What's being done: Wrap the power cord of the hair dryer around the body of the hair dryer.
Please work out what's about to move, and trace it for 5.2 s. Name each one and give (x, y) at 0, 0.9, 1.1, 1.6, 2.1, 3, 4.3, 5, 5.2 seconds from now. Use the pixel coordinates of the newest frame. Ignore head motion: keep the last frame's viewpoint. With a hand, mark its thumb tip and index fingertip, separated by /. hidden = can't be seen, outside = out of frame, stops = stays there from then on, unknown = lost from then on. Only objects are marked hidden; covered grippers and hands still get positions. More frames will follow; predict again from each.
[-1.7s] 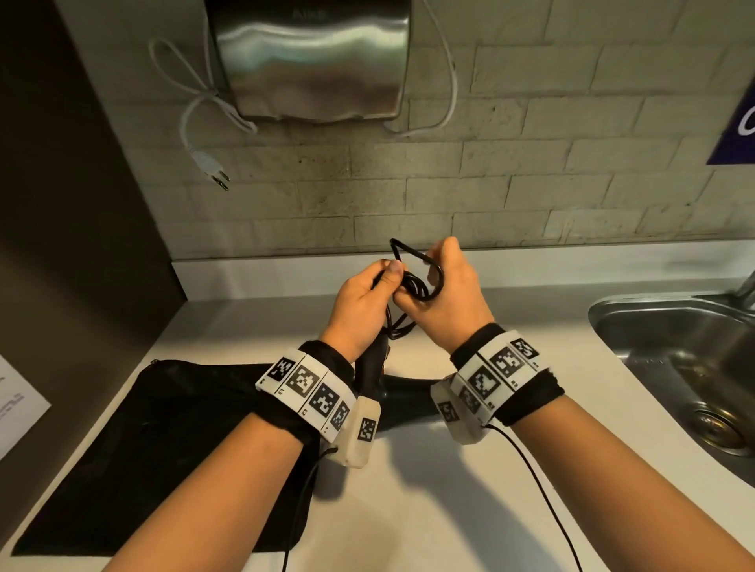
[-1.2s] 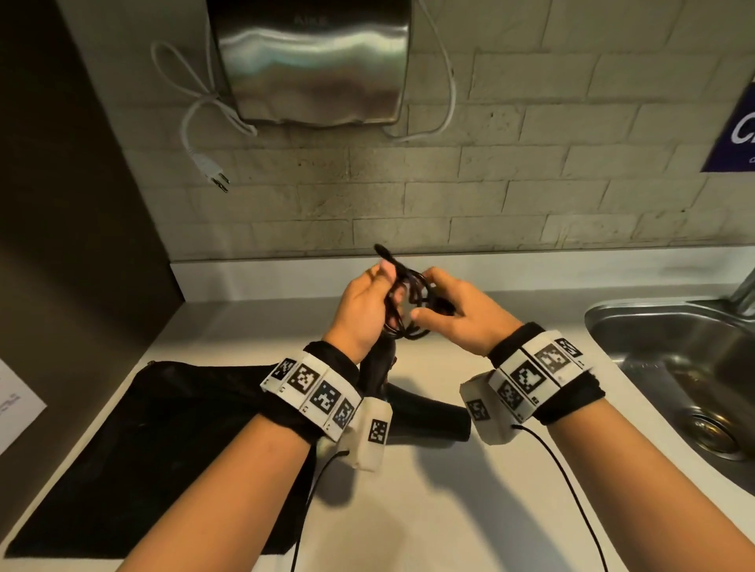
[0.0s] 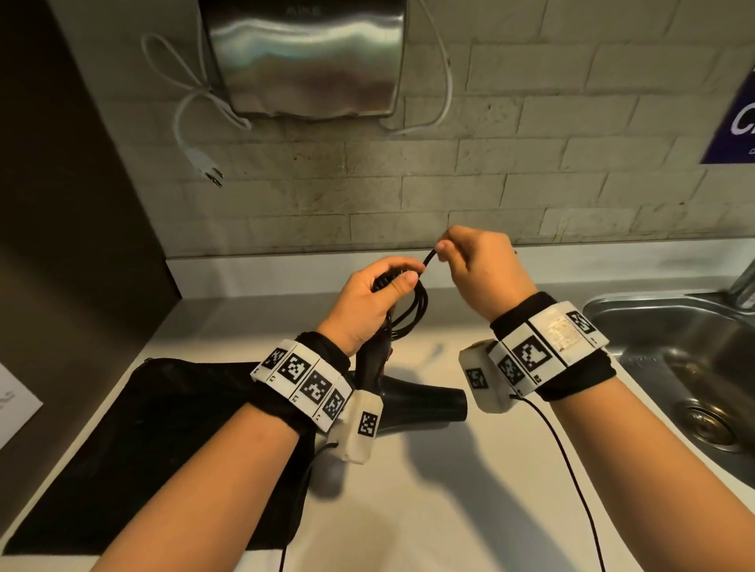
black hair dryer with power cord: (377, 392) (369, 382) (362, 376) (372, 380) (371, 376) (375, 385) (373, 393) stops
left hand: (411, 271)/(425, 265) (356, 242)/(366, 246) (346, 243)/(356, 245) (369, 241)/(385, 251) (376, 247)/(390, 251) (397, 259)/(412, 266) (377, 256)/(401, 269) (375, 247)/(401, 266) (387, 257)/(399, 270)
right hand: (439, 236)/(439, 253) (428, 315)/(421, 313) (428, 298)/(418, 298) (394, 269)/(396, 267) (392, 289)/(389, 286) (375, 288)/(390, 250) (406, 324)/(383, 309) (402, 341)/(391, 342) (417, 306)/(401, 308)

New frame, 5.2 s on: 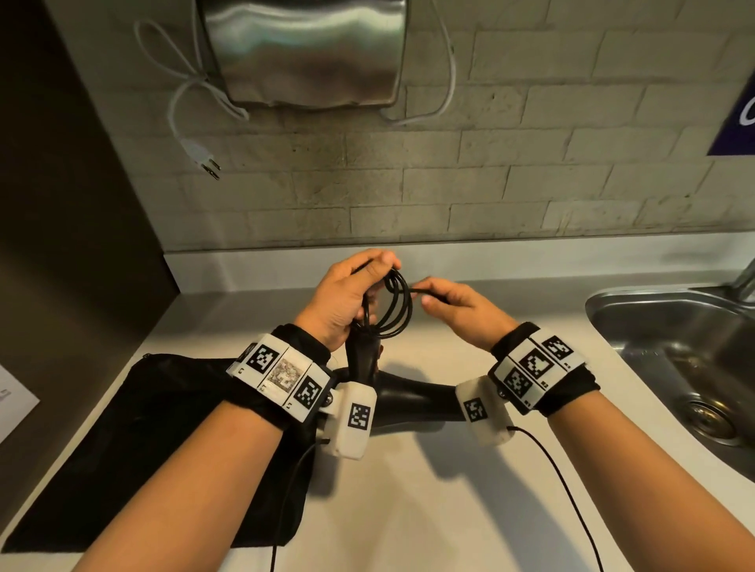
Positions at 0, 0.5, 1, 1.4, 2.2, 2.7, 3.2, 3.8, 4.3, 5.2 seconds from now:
left hand: (389, 251)/(401, 264) (419, 270)/(423, 239) (437, 286)/(443, 276) (391, 243)/(393, 235) (391, 241)/(405, 239) (406, 252)/(423, 249) (404, 255)/(422, 253) (419, 275)/(415, 259) (429, 274)/(435, 253) (395, 253)/(411, 255)
right hand: (420, 302)/(403, 303) (452, 221)/(443, 231) (432, 243)/(424, 256) (450, 286)/(426, 291) (408, 278)/(409, 271) (401, 285)/(426, 267) (409, 299)/(408, 271) (427, 299)/(415, 291) (459, 255)/(459, 256) (426, 271)/(423, 251)

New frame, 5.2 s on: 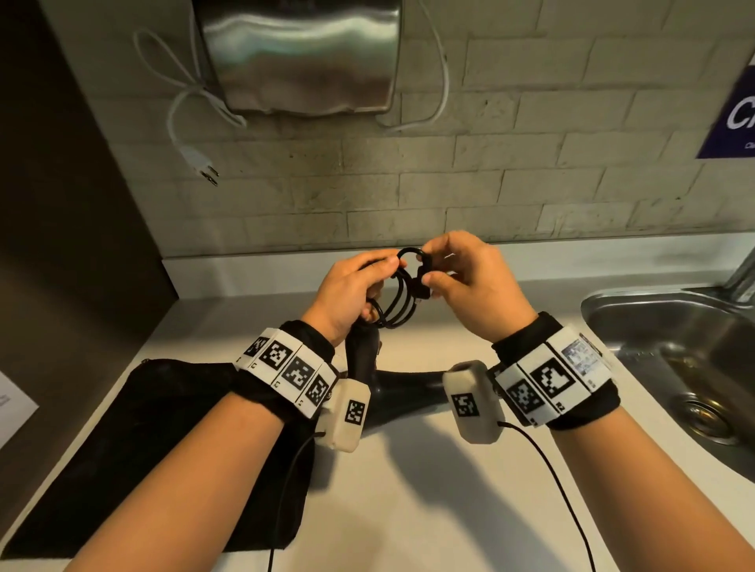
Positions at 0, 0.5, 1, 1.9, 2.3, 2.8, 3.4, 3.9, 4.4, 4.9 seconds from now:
black hair dryer with power cord: (375, 383) (385, 378) (386, 380) (379, 384) (374, 385) (382, 393) (379, 394) (434, 357) (454, 354) (466, 357)
left hand: (392, 256)/(407, 258) (409, 257)/(424, 253) (407, 255)/(420, 252) (413, 293)/(419, 271) (404, 280)/(411, 266) (412, 286)/(420, 281) (379, 279)/(385, 268) (346, 332)/(336, 333) (354, 389)/(344, 405) (354, 398)/(347, 414)
right hand: (422, 273)/(419, 254) (428, 275)/(431, 261) (406, 288)/(419, 283) (410, 319)/(395, 295) (428, 283)/(423, 275) (425, 408)/(405, 350) (430, 432)/(427, 400) (491, 391)/(490, 360) (513, 384)/(506, 355) (518, 402)/(512, 367)

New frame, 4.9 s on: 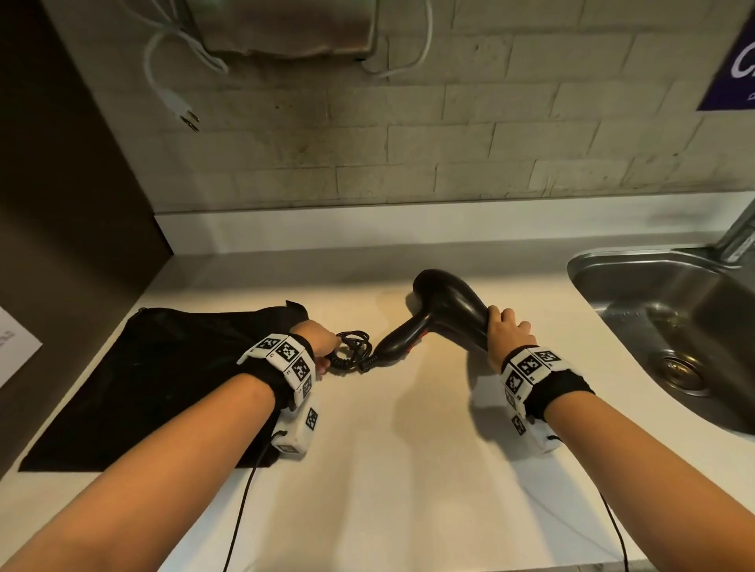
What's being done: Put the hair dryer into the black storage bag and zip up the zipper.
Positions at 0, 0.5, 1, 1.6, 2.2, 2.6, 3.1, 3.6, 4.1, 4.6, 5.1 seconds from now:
black zippered storage bag: (163, 381) (163, 381) (207, 388) (198, 369) (221, 332) (228, 270) (245, 279) (272, 291) (279, 294) (276, 285) (279, 303)
left hand: (338, 343)/(330, 356) (326, 365)/(316, 366) (225, 346)/(239, 300) (229, 310)/(236, 308) (246, 330)/(245, 321) (185, 258)/(193, 239) (237, 257)/(213, 256) (235, 323)/(277, 303) (234, 320)/(273, 286) (247, 302)/(248, 273) (243, 310)/(267, 303)
right hand: (493, 349)/(491, 317) (435, 331)/(445, 295) (272, 337)/(274, 316) (277, 323)/(280, 326) (280, 267)/(280, 274) (329, 255)/(323, 246) (325, 288)/(306, 288) (360, 288)/(358, 268) (369, 298)/(352, 243) (370, 301)/(391, 286) (340, 348)/(386, 338)

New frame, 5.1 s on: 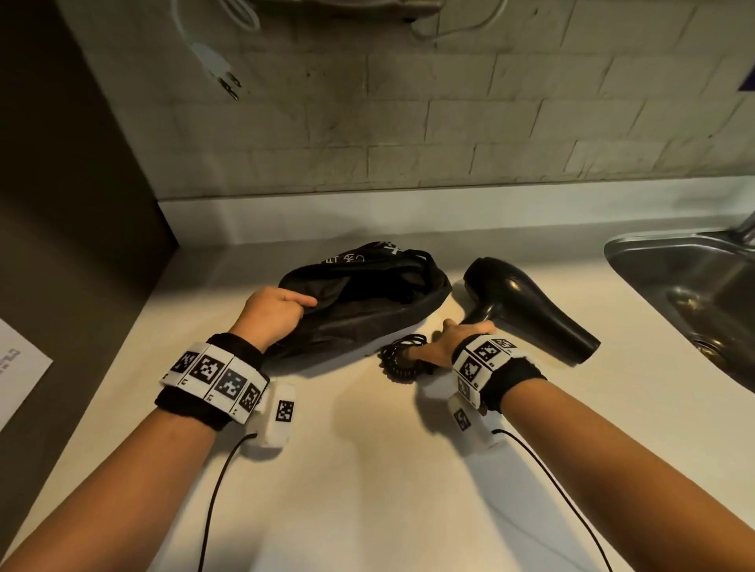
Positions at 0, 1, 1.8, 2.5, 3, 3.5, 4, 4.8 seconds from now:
black hair dryer with power cord: (513, 303) (547, 208) (411, 206) (353, 255) (369, 248) (378, 244) (391, 274) (413, 321)
black zippered storage bag: (357, 304) (346, 307) (359, 343) (350, 344) (358, 334) (346, 323) (361, 296) (364, 321)
left hand: (294, 310)/(317, 302) (293, 320)/(302, 294) (329, 336)/(364, 316) (309, 267)/(324, 275) (307, 290)/(316, 251) (290, 256)/(309, 244) (321, 226)/(334, 202) (346, 264)/(340, 219)
right hand: (402, 349)/(442, 334) (451, 301)/(480, 276) (391, 339)/(387, 308) (409, 355)/(377, 325) (418, 327)/(403, 279) (427, 322)/(408, 272) (419, 333)/(386, 292) (457, 319)/(449, 302)

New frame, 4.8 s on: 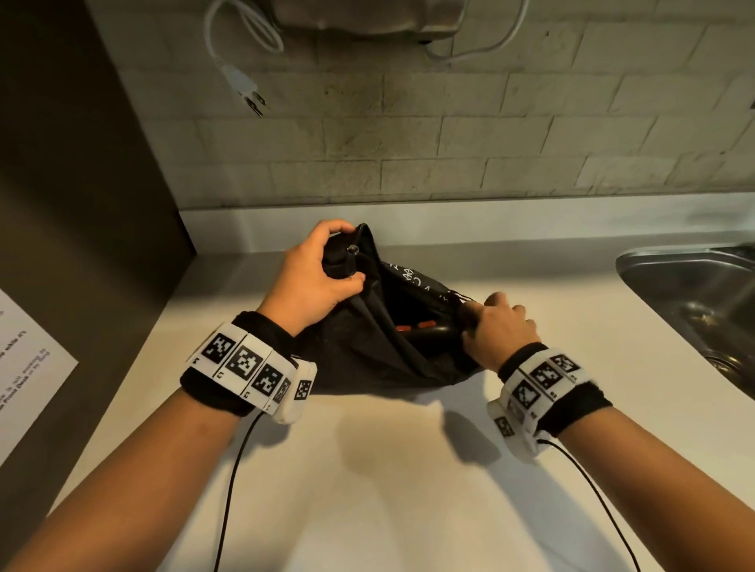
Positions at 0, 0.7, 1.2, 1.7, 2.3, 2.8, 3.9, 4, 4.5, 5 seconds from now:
black zippered storage bag: (377, 330) (390, 316) (362, 331) (360, 325) (373, 315) (376, 328) (360, 302) (360, 296) (365, 270) (371, 272)
left hand: (362, 274)/(357, 231) (343, 274)/(334, 231) (339, 279)/(340, 235) (336, 261)/(342, 239) (293, 237)/(310, 229) (327, 278)/(322, 241) (305, 269)/(308, 263) (311, 263)/(312, 260) (323, 233)/(323, 235) (330, 229)/(317, 246)
right hand: (469, 330)/(461, 314) (524, 261)/(511, 237) (328, 266)/(340, 246) (341, 236)/(343, 251) (484, 249)/(486, 256) (503, 243)/(496, 257) (450, 237)/(434, 233) (446, 236)/(430, 231) (440, 231)/(429, 217) (438, 240)/(434, 223)

